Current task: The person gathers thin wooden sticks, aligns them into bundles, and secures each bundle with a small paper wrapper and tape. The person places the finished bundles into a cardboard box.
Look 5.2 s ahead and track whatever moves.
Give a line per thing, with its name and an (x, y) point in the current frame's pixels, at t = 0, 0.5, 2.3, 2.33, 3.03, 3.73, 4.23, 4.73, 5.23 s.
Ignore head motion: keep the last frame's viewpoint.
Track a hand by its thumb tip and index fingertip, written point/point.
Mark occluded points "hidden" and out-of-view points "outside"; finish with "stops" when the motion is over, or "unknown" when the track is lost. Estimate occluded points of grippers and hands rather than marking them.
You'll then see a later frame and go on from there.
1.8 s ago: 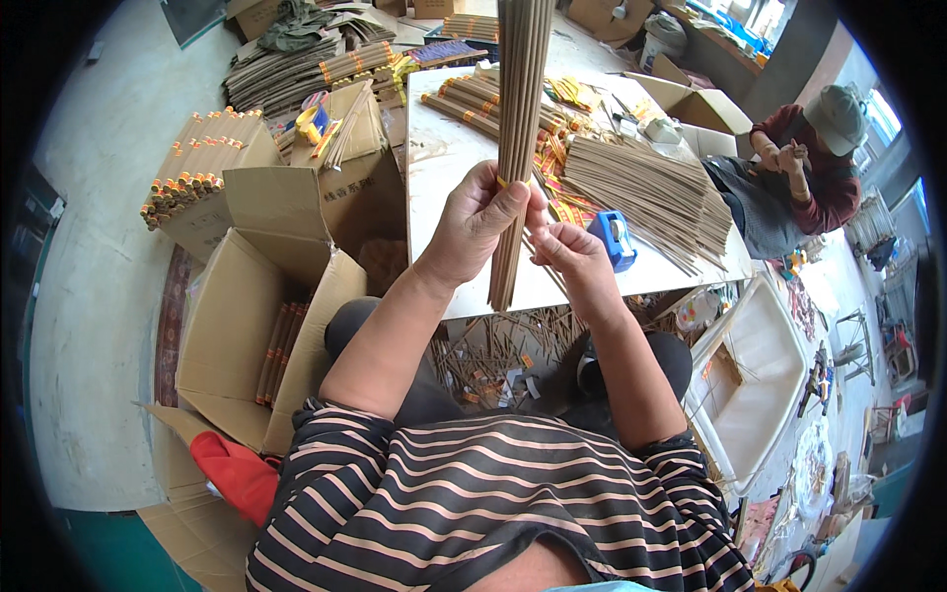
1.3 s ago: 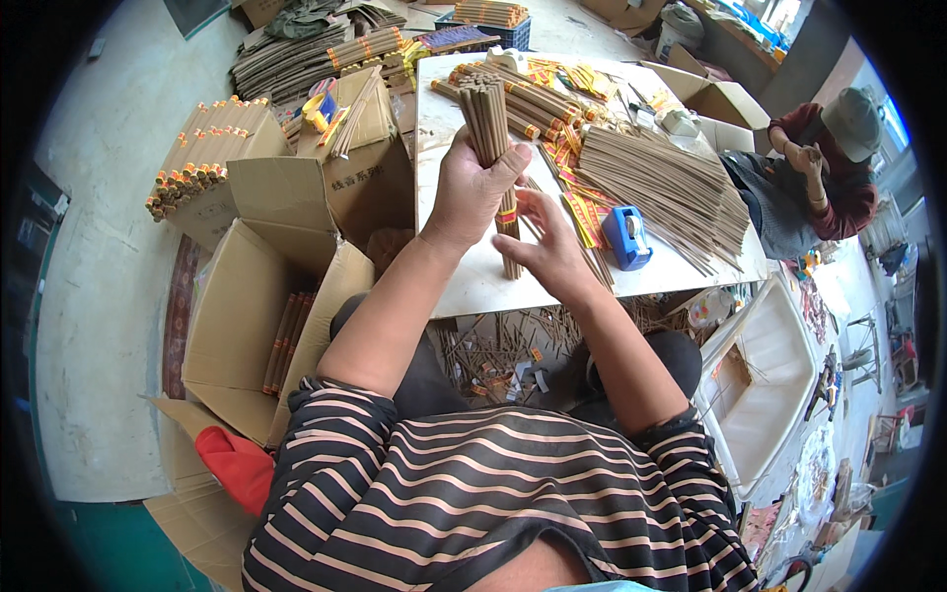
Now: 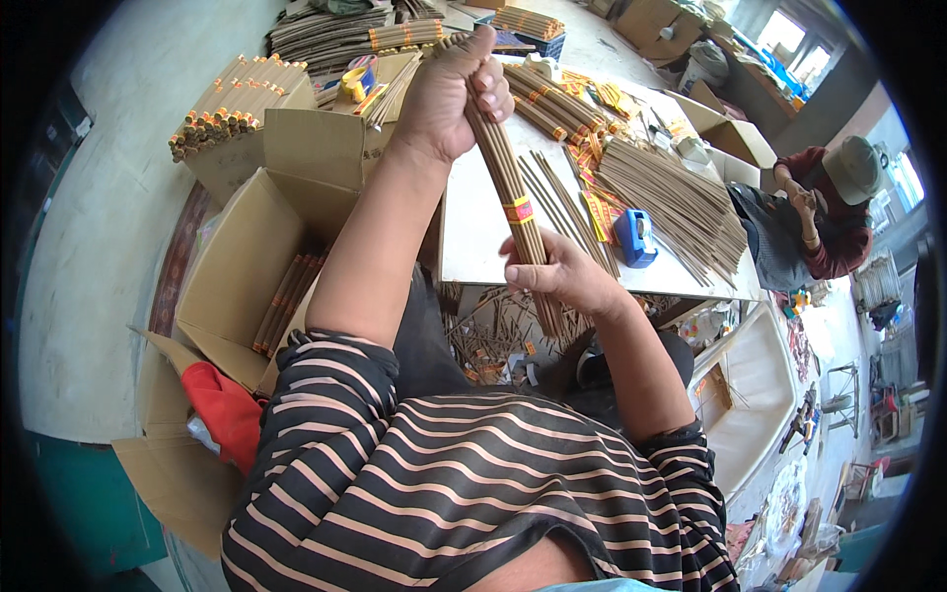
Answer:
bundle of thin wooden sticks: (512, 192) (530, 186) (543, 187) (541, 189) (495, 199) (490, 220) (502, 260) (506, 258) (546, 171)
left hand: (485, 31)/(478, 68) (590, 134)/(569, 140) (576, 80)/(548, 110) (570, 71)/(542, 109) (476, 31)/(458, 56) (513, 46)/(495, 67) (545, 59)/(555, 98) (560, 56)/(575, 84) (630, 107)/(599, 112)
right hand: (505, 272)/(505, 252) (500, 203)/(502, 190) (509, 201)/(511, 198) (516, 201)/(510, 191) (543, 351)/(490, 252) (534, 359)/(502, 221) (526, 260)/(517, 113) (532, 253)/(520, 113) (498, 192)/(501, 176)

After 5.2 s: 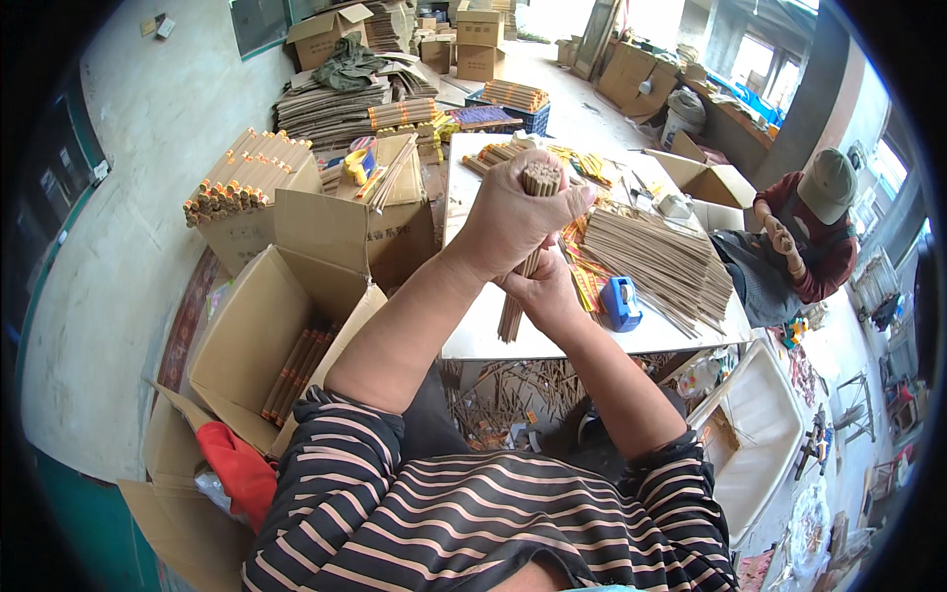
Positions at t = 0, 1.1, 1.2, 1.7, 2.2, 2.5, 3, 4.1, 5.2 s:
bundle of thin wooden sticks: (525, 258) (529, 283) (534, 279) (533, 275) (519, 301) (519, 295) (520, 283) (465, 389) (464, 386)
left hand: (590, 194)/(564, 202) (566, 201)/(542, 213) (573, 204)/(550, 217) (578, 238)/(558, 255) (538, 207)/(516, 218) (537, 196)/(515, 209) (552, 230)/(532, 239) (519, 355)/(501, 359) (516, 355)/(503, 357)
right hand: (487, 277)/(489, 262) (496, 288)/(501, 290) (497, 287)/(501, 268) (498, 298)/(508, 274) (489, 309)/(498, 307) (497, 296)/(508, 294) (490, 298)/(503, 267) (573, 285)/(585, 285) (584, 289)/(592, 291)

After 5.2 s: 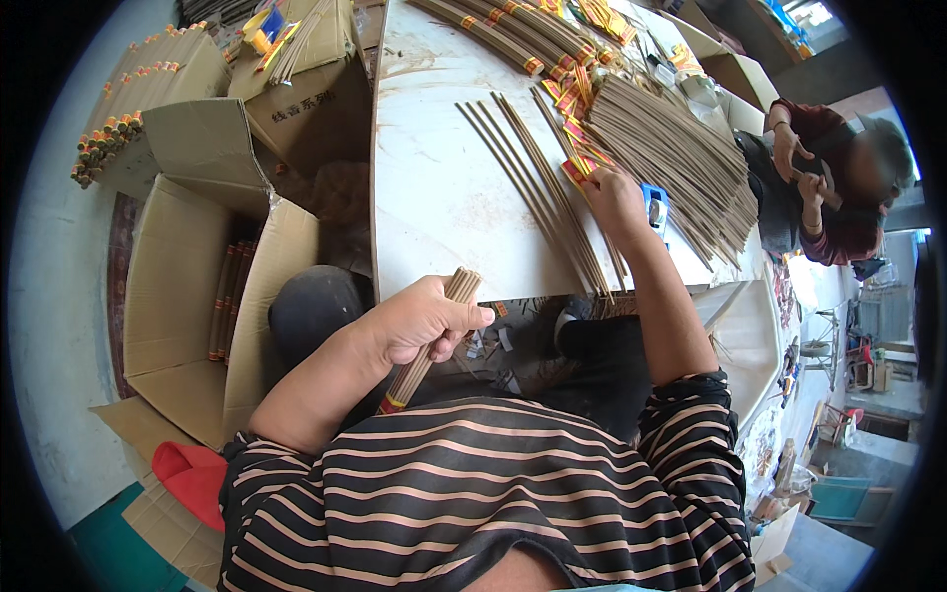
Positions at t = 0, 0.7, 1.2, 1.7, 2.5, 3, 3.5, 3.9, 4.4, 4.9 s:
bundle of thin wooden sticks: (417, 367) (416, 359) (411, 357) (413, 357) (412, 361) (423, 408) (439, 446) (462, 453) stops
red and yellow paper wrapper: hidden hidden hidden (598, 169) (627, 186) (528, 374) (545, 418) (561, 420) (566, 430) (540, 382)
left hand: (489, 315)/(471, 314) (487, 312)/(468, 314) (482, 308)/(465, 310) (483, 309)/(464, 311) (487, 317)/(465, 317) (517, 378)/(505, 361) (540, 418)/(528, 380) (551, 424)/(542, 400) (543, 393)/(541, 410) (533, 384)/(534, 403)
right hand: (584, 184)/(593, 186) (599, 155)/(609, 161) (599, 160)/(606, 169) (594, 173)/(606, 180) (608, 167)/(610, 161) (519, 356)/(519, 358) (522, 397)/(529, 397) (544, 401)/(554, 404) (545, 405)/(558, 403) (537, 396)/(567, 376)

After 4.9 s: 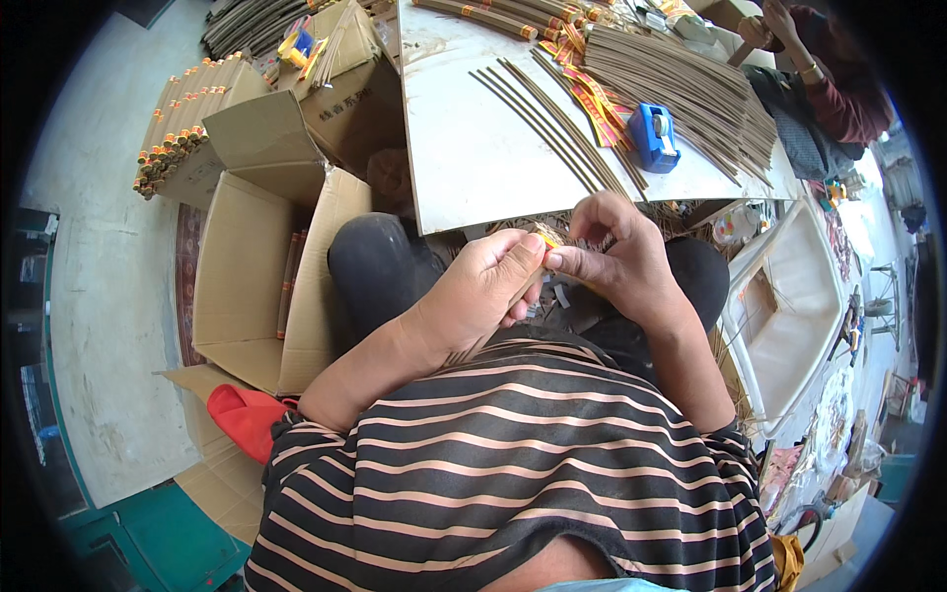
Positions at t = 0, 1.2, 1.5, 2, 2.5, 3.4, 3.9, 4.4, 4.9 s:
bundle of thin wooden sticks: (488, 323) (512, 322) (521, 326) (525, 333) (525, 329) (504, 308) (492, 313) (512, 312) (512, 291)
red and yellow paper wrapper: (549, 244) (563, 254) (569, 269) (578, 295) (581, 304) (549, 243) (547, 251) (564, 251) (583, 215)
left hand: (537, 236)/(550, 271) (548, 251)/(524, 205) (563, 264)/(545, 222) (572, 281)/(573, 237) (564, 254)/(597, 258) (546, 244)/(540, 242) (529, 227)/(549, 241) (561, 255)/(568, 263) (586, 213)/(580, 235)
right hand: (548, 257)/(579, 245) (564, 277)/(541, 256) (570, 299)/(552, 269) (579, 299)/(567, 277) (592, 310)/(577, 292) (553, 259)/(563, 261) (558, 251)/(560, 239) (563, 267)/(573, 242) (628, 193)/(620, 194)

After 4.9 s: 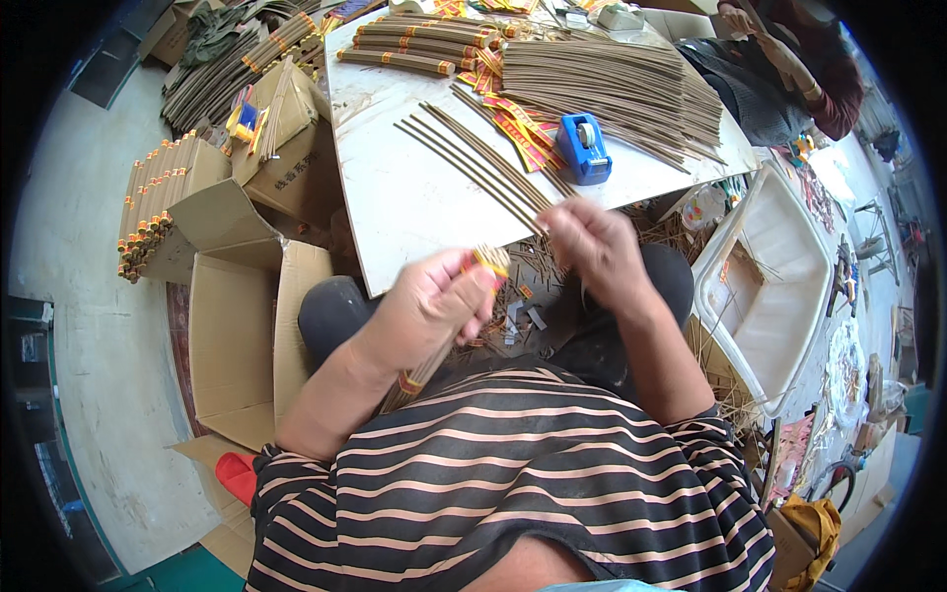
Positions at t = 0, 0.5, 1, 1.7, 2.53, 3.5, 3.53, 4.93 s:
bundle of thin wooden sticks: (432, 352) (512, 192) (538, 186) (536, 187) (535, 184) (425, 347) (424, 348) (429, 379)
red and yellow paper wrapper: (491, 265) (568, 92) (585, 101) (582, 101) (576, 102) (505, 228) (503, 231) (502, 269)
left hand: (488, 265)/(496, 283) (567, 78)/(571, 101) (584, 86)/(590, 106) (582, 84)/(586, 104) (579, 85)/(581, 105) (529, 252)/(525, 257) (527, 256)/(524, 260) (481, 257)/(507, 294)
right hand: (546, 225)/(543, 224) (586, 154)/(599, 171) (602, 152)/(604, 160) (604, 178)/(604, 185) (599, 177)/(598, 186) (525, 252)/(537, 256) (524, 254)/(536, 257) (497, 292)/(529, 265)

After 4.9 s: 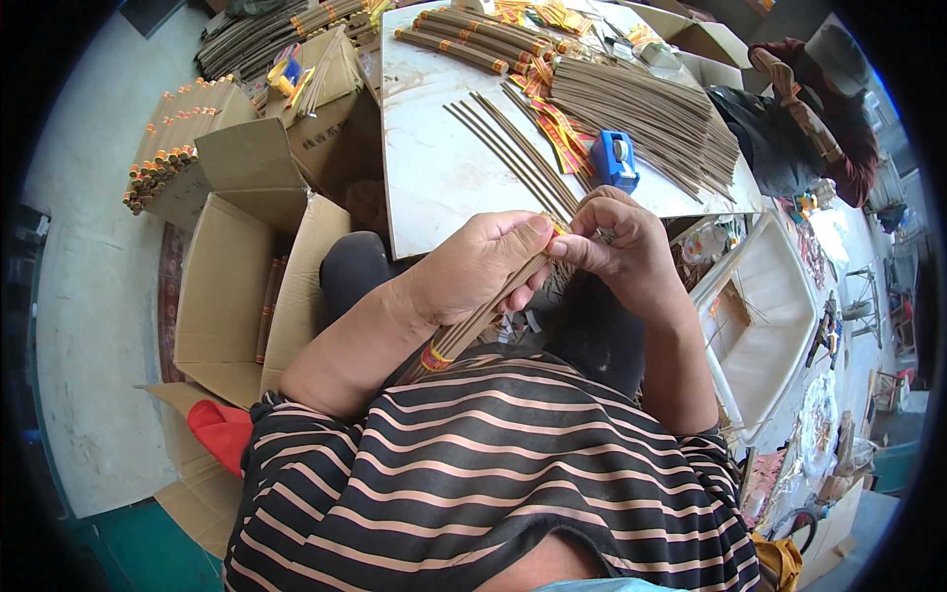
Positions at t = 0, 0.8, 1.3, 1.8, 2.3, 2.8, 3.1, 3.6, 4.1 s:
bundle of thin wooden sticks: (468, 327) (421, 367) (426, 366) (389, 195) (591, 163) (471, 124) (427, 176) (430, 225) (435, 182)
red and yellow paper wrapper: (556, 234) (489, 291) (491, 293) (369, 26) (404, 194) (470, 211) (478, 254) (496, 362) hidden
left hand: (545, 216)/(555, 258) (455, 262)/(527, 259) (457, 262)/(529, 249) (318, 37)/(406, 33) (409, 187)/(443, 180) (419, 182)/(412, 166) (400, 92)/(379, 68) (386, 82)/(388, 66) (436, 48)/(414, 7)
right hand: (550, 252)/(575, 239) (498, 299)/(512, 282) (506, 297)/(502, 275) (512, 286)/(498, 273) (551, 154)/(558, 134) (440, 157)/(456, 152) (422, 216)/(445, 207) (407, 257)/(429, 242) (413, 208)/(431, 187)

